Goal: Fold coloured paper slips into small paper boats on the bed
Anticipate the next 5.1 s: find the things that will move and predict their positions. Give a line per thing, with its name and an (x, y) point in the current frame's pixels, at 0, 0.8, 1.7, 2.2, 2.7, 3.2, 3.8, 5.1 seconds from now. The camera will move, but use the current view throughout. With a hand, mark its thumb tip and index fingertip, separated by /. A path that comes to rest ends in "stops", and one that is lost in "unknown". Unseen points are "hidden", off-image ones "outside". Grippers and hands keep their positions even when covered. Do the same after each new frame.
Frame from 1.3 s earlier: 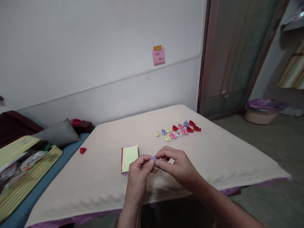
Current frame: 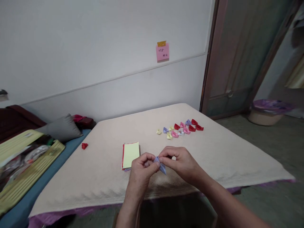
folded lavender paper slip: (161, 166) (161, 166) (157, 157) (158, 150) (160, 152) (160, 152) (158, 151) (151, 161)
left hand: (160, 162)/(158, 163) (159, 160)/(160, 163) (157, 159)/(160, 159) (156, 159)/(158, 156) (157, 160)/(158, 159) (158, 162)/(160, 162) (154, 160)/(158, 155) (145, 157)/(146, 159)
right hand: (161, 159)/(159, 163) (162, 156)/(163, 162) (162, 158)/(158, 161) (162, 157)/(158, 158) (163, 161)/(158, 162) (162, 164)/(160, 166) (168, 163)/(163, 165) (167, 156)/(163, 156)

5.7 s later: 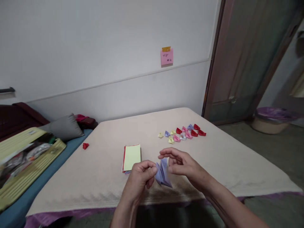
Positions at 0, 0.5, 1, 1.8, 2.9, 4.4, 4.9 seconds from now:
folded lavender paper slip: (163, 174) (165, 178) (164, 173) (163, 172) (166, 174) (155, 168) (156, 167)
left hand: (158, 166)/(159, 170) (161, 168)/(160, 173) (164, 178)/(159, 160) (162, 180)/(162, 156) (163, 176)/(161, 155) (153, 165)/(143, 149) (152, 165)/(145, 149)
right hand: (170, 169)/(162, 155) (169, 177)/(163, 164) (170, 176)/(163, 164) (168, 175)/(163, 165) (167, 174)/(164, 163) (160, 165)/(153, 164) (164, 165)/(154, 165)

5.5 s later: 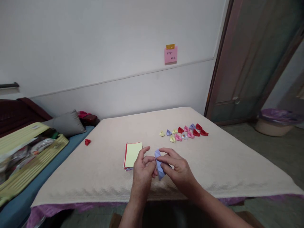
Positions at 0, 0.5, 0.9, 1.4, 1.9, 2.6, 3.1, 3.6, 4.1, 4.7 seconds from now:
folded lavender paper slip: (159, 165) (161, 167) (160, 164) (163, 163) (163, 167) (160, 171) (165, 175) (168, 177) (166, 175) (165, 176)
left hand: (156, 162)/(150, 148) (158, 160)/(152, 149) (155, 158)/(150, 152) (157, 158)/(156, 161) (156, 158)/(156, 160) (156, 158)/(157, 160) (159, 161)/(160, 165) (163, 165)/(163, 169) stops
right hand: (164, 163)/(156, 159) (163, 161)/(160, 155) (167, 157)/(165, 149) (170, 154)/(165, 152) (173, 169)/(165, 160) (168, 175)/(168, 170) (166, 167)/(167, 166) (167, 169)/(169, 168) (164, 164)/(165, 167) (162, 165)/(165, 169)

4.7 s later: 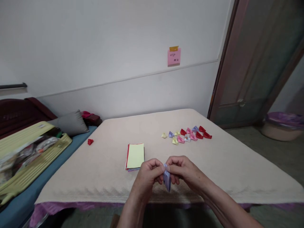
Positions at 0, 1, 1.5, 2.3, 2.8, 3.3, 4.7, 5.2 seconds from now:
folded lavender paper slip: (167, 178) (168, 178) (169, 180) (169, 177) (169, 179) (170, 179) (169, 177) (168, 170)
left hand: (166, 166)/(164, 170) (166, 167)/(166, 172) (168, 169)/(167, 172) (167, 167)/(166, 169) (165, 164)/(165, 172) (170, 173)/(167, 171) (167, 171)/(165, 168) (168, 168)/(165, 167)
right hand: (165, 167)/(167, 171) (167, 165)/(168, 171) (165, 169)/(168, 173) (168, 166)/(171, 171) (167, 168)/(170, 173) (168, 168)/(170, 171) (168, 170)/(169, 170) (171, 168)/(169, 166)

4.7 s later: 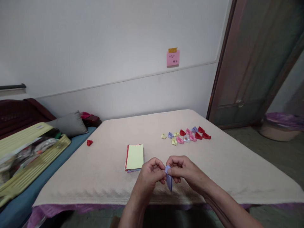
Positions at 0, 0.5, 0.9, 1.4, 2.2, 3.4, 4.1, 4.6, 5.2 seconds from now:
folded lavender paper slip: (169, 178) (167, 171) (168, 171) (167, 171) (169, 174) (166, 177) (168, 176) stops
left hand: (167, 172)/(164, 169) (167, 169)/(165, 168) (166, 166)/(166, 169) (163, 165)/(163, 168) (162, 169)/(168, 170) (163, 165)/(163, 170) (163, 170)/(164, 168) (163, 167)/(163, 168) (166, 165)/(164, 165)

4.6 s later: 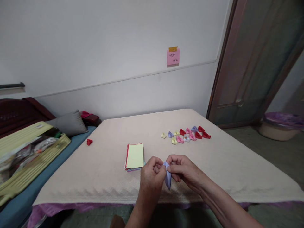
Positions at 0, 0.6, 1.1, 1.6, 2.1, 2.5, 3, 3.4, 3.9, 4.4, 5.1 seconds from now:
left hand: (163, 166)/(163, 167) (166, 164)/(164, 164) (170, 168)/(167, 168) (167, 166)/(164, 170) (165, 164)/(162, 167) (167, 164)/(163, 167) (168, 164)/(165, 167) (169, 166)/(167, 169) (168, 167)/(166, 169) (169, 167)/(165, 168) (165, 164)/(162, 165)

